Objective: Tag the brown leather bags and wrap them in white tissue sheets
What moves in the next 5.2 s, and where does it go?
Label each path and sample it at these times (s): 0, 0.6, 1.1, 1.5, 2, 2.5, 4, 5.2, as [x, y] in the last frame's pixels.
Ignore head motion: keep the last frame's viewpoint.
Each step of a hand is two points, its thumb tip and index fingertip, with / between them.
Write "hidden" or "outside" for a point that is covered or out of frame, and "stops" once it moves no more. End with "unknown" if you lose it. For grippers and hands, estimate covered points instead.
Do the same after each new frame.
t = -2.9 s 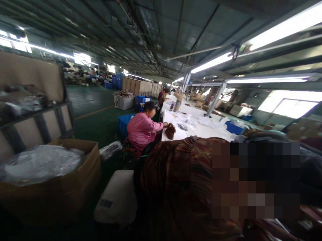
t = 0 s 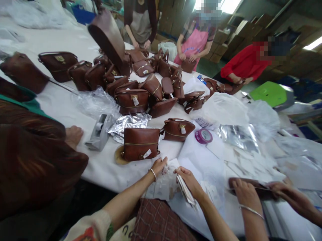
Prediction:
large bundle of white hang tags: [166, 177] [163, 180] [163, 181] [164, 181] [168, 179] [163, 182] [163, 183] [157, 177]
small stack of white hang tags: [186, 190] [183, 201] [174, 195] [179, 186] [197, 187] [193, 189] [193, 189] hidden
left hand: [168, 157]/[167, 164] [167, 156]/[167, 162] [171, 160]/[169, 164] [170, 158]/[168, 163] [169, 157]/[167, 161] [165, 153]/[167, 157] [175, 162]/[172, 171] [170, 153]/[164, 162]
right hand: [176, 169]/[174, 174] [170, 179]/[171, 187] [163, 172]/[164, 179] [165, 171]/[166, 178] [190, 165]/[191, 171] [169, 168]/[170, 163] [173, 154]/[175, 160] [195, 167]/[192, 165]

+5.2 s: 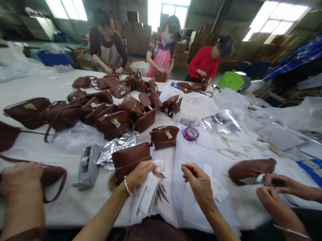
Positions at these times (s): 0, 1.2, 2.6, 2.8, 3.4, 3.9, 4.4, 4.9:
large bundle of white hang tags: [149, 192] [145, 194] [132, 229] [136, 238] outside [143, 234] [160, 221] [160, 226]
left hand: [157, 163]/[154, 174] [150, 166]/[148, 174] [140, 203]/[147, 205] [138, 219]/[148, 224] [157, 238]/outside [163, 215]/[157, 219] [178, 207]/[168, 214] unknown
right hand: [181, 167]/[180, 167] [184, 161]/[185, 162] [145, 204]/[152, 205] [157, 198]/[159, 196] [207, 177]/[199, 178] outside [165, 214]/[167, 191] [177, 221]/[175, 221]

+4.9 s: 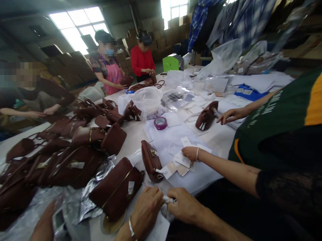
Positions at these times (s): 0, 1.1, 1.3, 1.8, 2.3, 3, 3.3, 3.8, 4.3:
large bundle of white hang tags: [158, 224] outside outside [146, 223] [146, 219] [141, 218] [129, 200] [126, 97] [145, 93]
right hand: [171, 206]/[170, 208] [161, 211]/[163, 210] [158, 208]/[157, 207] [156, 201]/[163, 206] [159, 187]/[160, 172] [148, 203]/[145, 195] [132, 181]/[127, 179] [122, 82]/[127, 80] [143, 78]/[143, 77]

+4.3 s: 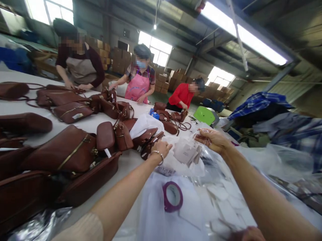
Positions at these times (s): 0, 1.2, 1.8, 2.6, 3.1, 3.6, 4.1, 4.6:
right hand: [198, 132]/[200, 130] [182, 152]/[181, 153] outside unknown

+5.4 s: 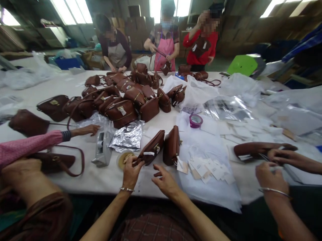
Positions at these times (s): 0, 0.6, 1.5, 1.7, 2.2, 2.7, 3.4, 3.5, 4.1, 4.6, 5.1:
white hang tag with string: hidden [195, 168] [195, 169] [196, 169] [202, 171] [193, 192] [169, 189] [161, 186] [145, 190] hidden hidden
left hand: [141, 161]/[136, 160] [148, 156]/[141, 153] [160, 182]/[161, 182] [164, 183]/[166, 182] [178, 180]/[183, 172] [171, 191]/[173, 192] [145, 183]/[146, 188] [147, 186]/[149, 192] [142, 186]/[144, 191] [141, 172]/[139, 174] [142, 157]/[142, 156]
right hand: [152, 179]/[151, 167] [195, 168]/[193, 171] [193, 163]/[195, 158] [194, 165]/[196, 158] [198, 165]/[197, 163] [185, 181]/[186, 185] [165, 184]/[166, 183] [158, 187]/[157, 180] [138, 187]/[140, 183] [141, 179]/[142, 181] [149, 161]/[151, 164]

